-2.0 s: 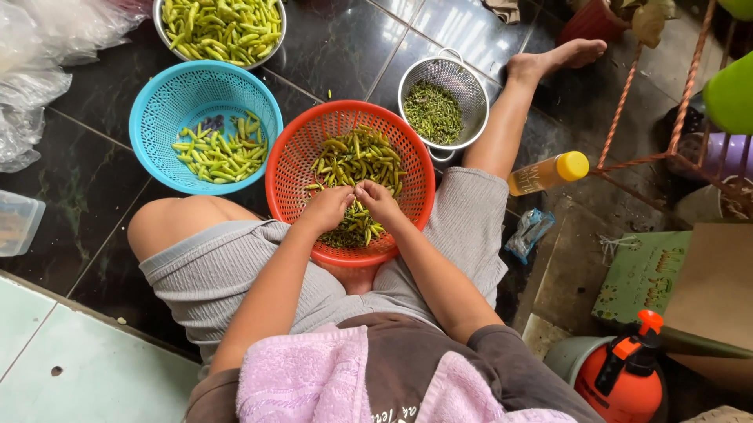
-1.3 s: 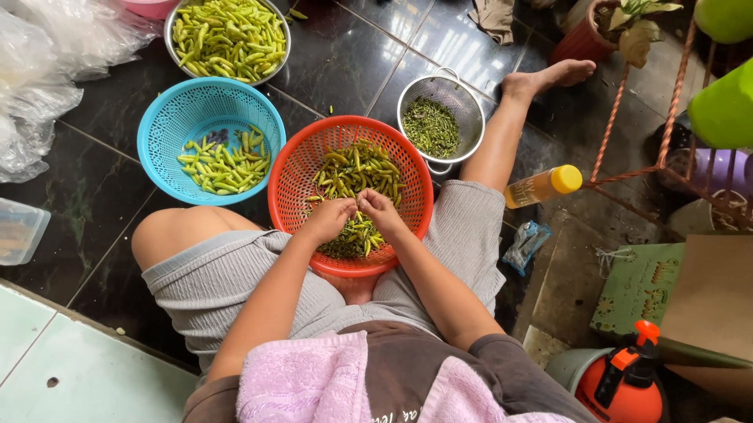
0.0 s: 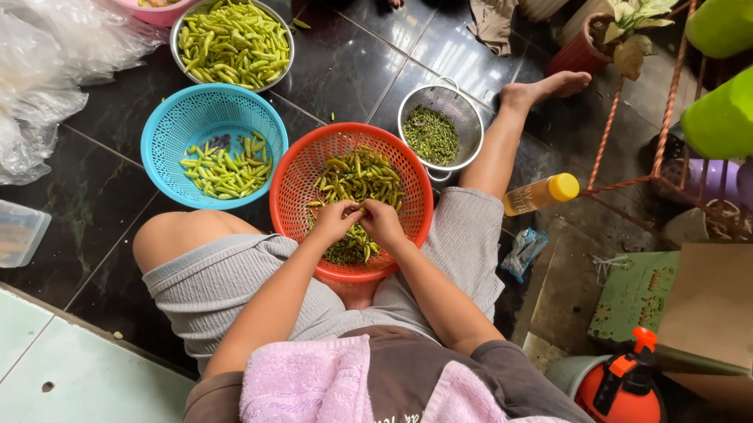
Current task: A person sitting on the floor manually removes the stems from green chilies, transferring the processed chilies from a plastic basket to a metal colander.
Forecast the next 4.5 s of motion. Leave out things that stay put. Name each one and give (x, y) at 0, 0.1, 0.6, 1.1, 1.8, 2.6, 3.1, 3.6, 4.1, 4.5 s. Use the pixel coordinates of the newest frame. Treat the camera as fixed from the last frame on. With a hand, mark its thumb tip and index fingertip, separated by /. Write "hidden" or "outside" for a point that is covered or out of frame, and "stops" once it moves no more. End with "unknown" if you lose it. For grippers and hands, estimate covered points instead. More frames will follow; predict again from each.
left hand: (361, 213)/(360, 205) (360, 214)/(359, 204) (361, 212)/(360, 207) (359, 216)/(359, 209) (296, 175)/(277, 159) (357, 209)/(358, 199) (307, 180)/(300, 166) (359, 221)/(356, 214) (368, 215)/(360, 211) (365, 204)/(368, 218)
right hand: (357, 212)/(361, 213) (355, 211)/(361, 213) (359, 214)/(367, 217) (359, 207)/(361, 206) (378, 231)/(383, 216) (364, 201)/(361, 203) (377, 220)/(371, 216) (360, 210)/(365, 212) (369, 201)/(368, 212) (373, 192)/(368, 207)

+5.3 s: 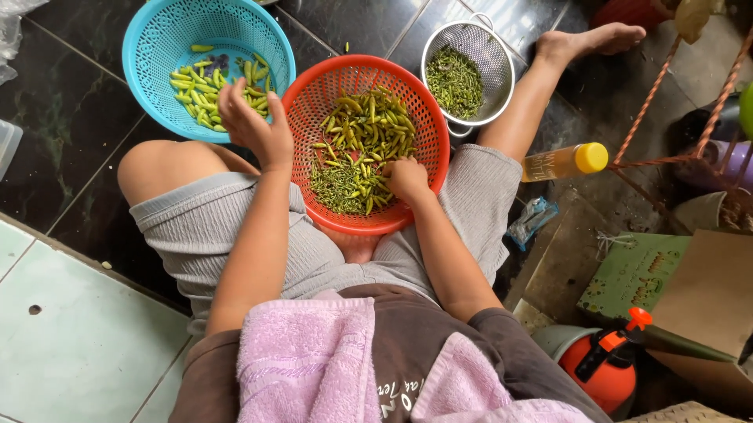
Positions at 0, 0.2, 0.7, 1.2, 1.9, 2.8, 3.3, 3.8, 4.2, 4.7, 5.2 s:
green chili: hidden hidden (368, 156) (276, 98) hidden hidden hidden hidden hidden hidden hidden
green chili: hidden hidden hidden hidden hidden hidden hidden hidden (372, 169) (371, 157) (370, 154)
left hand: (271, 93)/(244, 79) (344, 127)/(345, 120) (369, 154)/(368, 158) (287, 101)/(269, 87) (364, 163)/(362, 169) (371, 160)/(368, 161) (344, 131)/(340, 125) (325, 120)/(318, 103) (364, 167)/(364, 171) (367, 156)/(370, 157) (365, 153)/(363, 152)
right hand: (387, 182)/(383, 177) (383, 162)/(379, 158) (377, 148)/(375, 155) (376, 186)/(377, 177) (370, 161)/(370, 166) (371, 155)/(371, 159) (372, 187)/(379, 183) (370, 199)/(378, 197) (368, 173)/(373, 172) (374, 152)/(378, 146) (381, 150)/(378, 151)

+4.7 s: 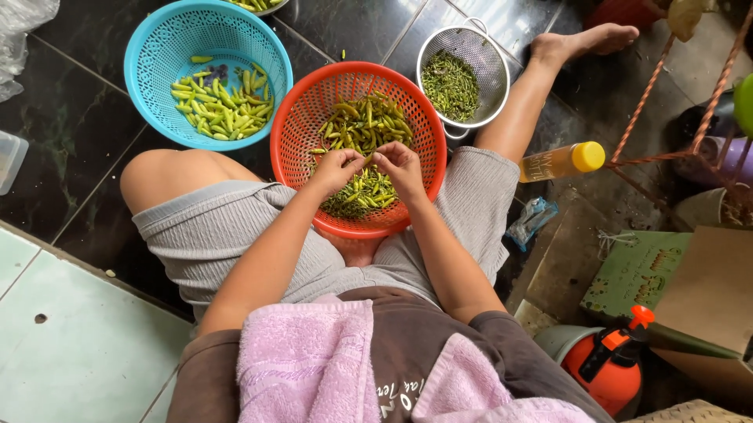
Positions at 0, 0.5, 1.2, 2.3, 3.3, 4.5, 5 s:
left hand: (363, 160)/(367, 160) (361, 156)/(358, 156) (352, 158)/(358, 142) (367, 159)/(363, 156) (363, 172)/(363, 166) (328, 146)/(323, 139) (336, 179)/(337, 182)
right hand: (369, 154)/(373, 149) (377, 153)/(374, 154) (355, 163)/(359, 148) (375, 151)/(368, 158) (365, 159)/(364, 160) (359, 188)/(345, 162) (353, 189)/(345, 185)

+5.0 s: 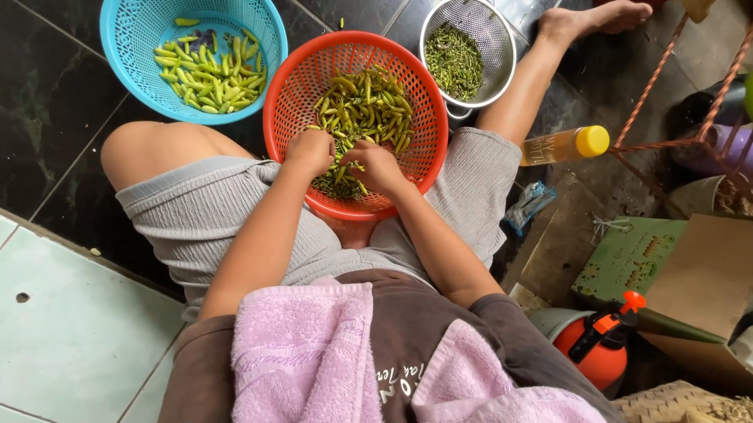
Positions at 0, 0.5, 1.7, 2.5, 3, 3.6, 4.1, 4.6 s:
left hand: (332, 156)/(333, 160) (353, 143)/(353, 147) (349, 139)/(345, 135) (319, 145)/(319, 144) (268, 78)/(256, 70) (343, 135)/(340, 146) (272, 75)/(261, 65) (324, 123)/(320, 113)
right hand: (350, 168)/(341, 163) (361, 137)/(362, 142) (357, 148)/(359, 142) (343, 166)/(345, 160) (329, 131)/(322, 128) (350, 140)/(352, 138) (334, 137)/(325, 124) (324, 128)/(325, 119)

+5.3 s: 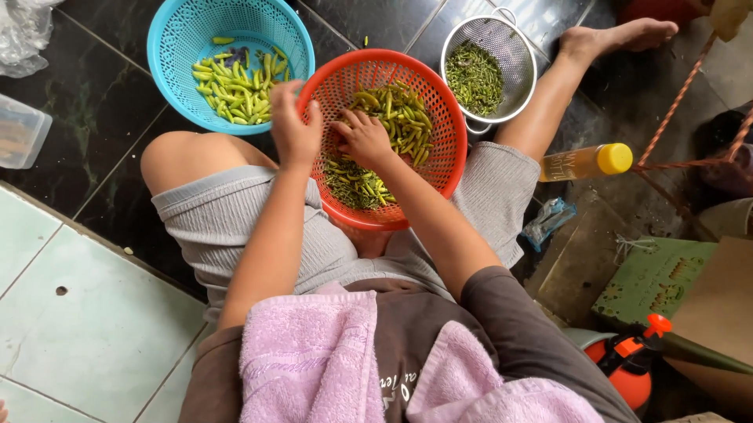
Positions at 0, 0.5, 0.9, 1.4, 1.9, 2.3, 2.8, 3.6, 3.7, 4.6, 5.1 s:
green chili: hidden hidden hidden hidden hidden hidden hidden hidden hidden (383, 147) (313, 108)
left hand: (312, 101)/(302, 82) (359, 150)/(357, 139) (393, 156)/(392, 145) (302, 94)/(278, 76) (386, 157)/(385, 152) (366, 162)/(363, 152) (393, 167)/(392, 157) (389, 162)/(391, 169) (393, 168)/(390, 180) (362, 135)/(360, 124) (368, 171)/(367, 171)
right hand: (337, 149)/(330, 120) (398, 165)/(399, 168) (384, 152)/(391, 152) (397, 169)/(394, 158) (394, 149)/(390, 152) (391, 176)/(392, 170) (389, 165)/(385, 171) (384, 160)/(386, 160) (380, 164)/(382, 165) (385, 166)/(388, 158) (351, 121)/(354, 87)

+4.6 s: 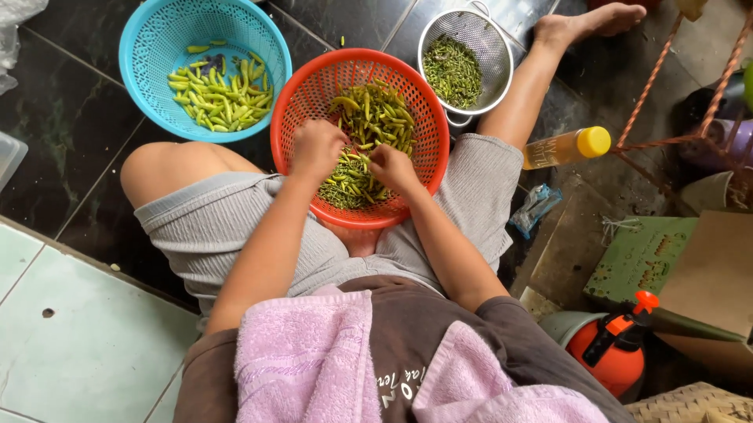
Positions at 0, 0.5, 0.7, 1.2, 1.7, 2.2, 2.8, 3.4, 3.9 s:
green chili: (366, 147) (291, 113) (219, 44) stops
left hand: (343, 136)/(340, 125) (353, 172)/(352, 172) (355, 174)/(352, 175) (360, 159)/(359, 152) (367, 166)/(371, 163) (347, 143)/(350, 139) (350, 151)/(349, 146) (362, 169)/(362, 160) (356, 152)/(355, 142)
right hand: (368, 166)/(371, 158) (328, 123)/(329, 89) (348, 147)/(349, 129) (367, 149)/(370, 162) (389, 145)/(391, 163) (374, 190)/(378, 166) (365, 175)/(360, 156) (362, 165)/(366, 154) (354, 167)/(356, 162)

